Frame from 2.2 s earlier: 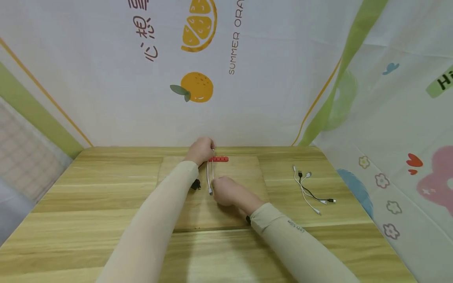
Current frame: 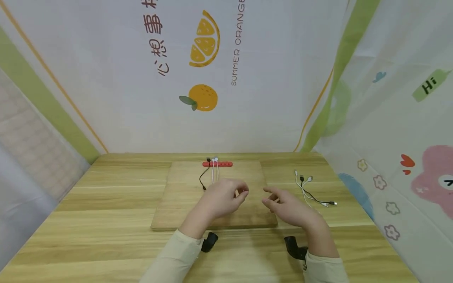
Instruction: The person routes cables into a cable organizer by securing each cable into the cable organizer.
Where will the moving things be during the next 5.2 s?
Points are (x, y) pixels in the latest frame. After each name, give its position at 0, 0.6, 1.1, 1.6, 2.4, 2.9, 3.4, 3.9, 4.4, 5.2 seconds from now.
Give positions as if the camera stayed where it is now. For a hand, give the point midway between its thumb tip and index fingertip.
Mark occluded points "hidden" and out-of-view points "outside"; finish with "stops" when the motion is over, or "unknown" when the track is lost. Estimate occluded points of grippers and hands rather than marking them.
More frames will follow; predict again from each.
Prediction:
white cable: (304, 193) (304, 193) (304, 193) (302, 191) (267, 188) (241, 172) (230, 166) (225, 169) stops
left hand: (244, 194) (281, 197) (304, 208) (300, 208) (272, 166) (239, 148) (227, 148) (224, 157) (221, 157) (218, 159)
right hand: (258, 195) (301, 195) (312, 211) (307, 205) (263, 206) (240, 191) (230, 183) (225, 195) (220, 194) (220, 194)

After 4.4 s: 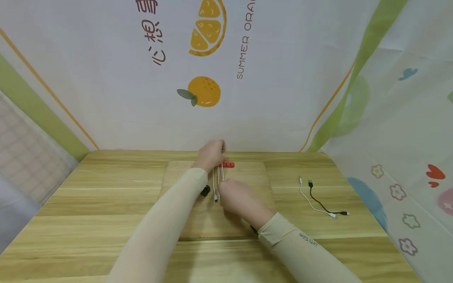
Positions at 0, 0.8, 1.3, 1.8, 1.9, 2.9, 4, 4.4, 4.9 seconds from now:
white cable: (223, 171) (224, 172) (224, 173) (223, 174) (223, 174) (222, 177) (223, 185) stops
left hand: (222, 156) (220, 159) (220, 158) (222, 158) (222, 158) (219, 157) (210, 170) (194, 187) (203, 197)
right hand: (222, 200) (222, 200) (223, 198) (222, 194) (222, 194) (222, 202) (229, 198) (240, 205) (256, 203)

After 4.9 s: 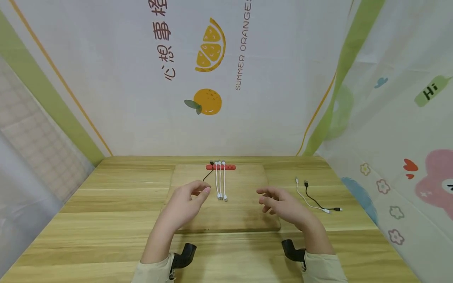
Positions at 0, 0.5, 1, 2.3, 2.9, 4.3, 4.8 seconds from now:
white cable: (306, 201) (306, 201) (306, 201) (306, 201) (304, 199) (269, 190) (253, 185)
left hand: (207, 189) (210, 194) (217, 200) (274, 213) (285, 215) (258, 166) (238, 160)
right hand: (254, 195) (251, 197) (258, 193) (310, 196) (305, 209) (271, 198) (258, 198)

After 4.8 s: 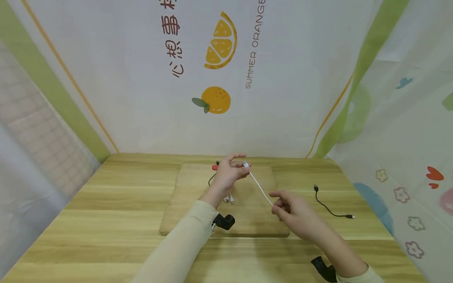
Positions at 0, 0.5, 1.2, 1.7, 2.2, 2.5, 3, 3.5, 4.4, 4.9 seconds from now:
white cable: (261, 189) (246, 181) (238, 173) (236, 172) (236, 173) (236, 173) (236, 174) (236, 182) stops
left hand: (247, 162) (242, 161) (234, 157) (233, 159) (232, 160) (233, 160) (233, 161) (229, 159) (219, 204) (226, 209)
right hand: (267, 203) (244, 202) (237, 195) (236, 194) (235, 193) (234, 193) (232, 194) (237, 195) (252, 206) (256, 209)

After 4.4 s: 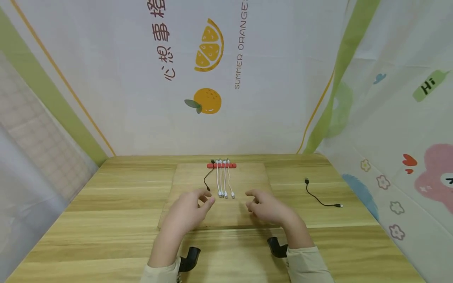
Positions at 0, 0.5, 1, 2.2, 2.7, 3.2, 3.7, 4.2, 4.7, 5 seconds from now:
black cable: (318, 200) (318, 200) (318, 200) (318, 200) (320, 203) (320, 200) (306, 194) (281, 182) (256, 178) (245, 176)
left hand: (211, 198) (218, 203) (217, 201) (284, 203) unknown
right hand: (243, 200) (247, 202) (245, 204) (302, 203) (320, 206) (318, 207) (304, 198) (281, 197) (257, 196) (247, 192)

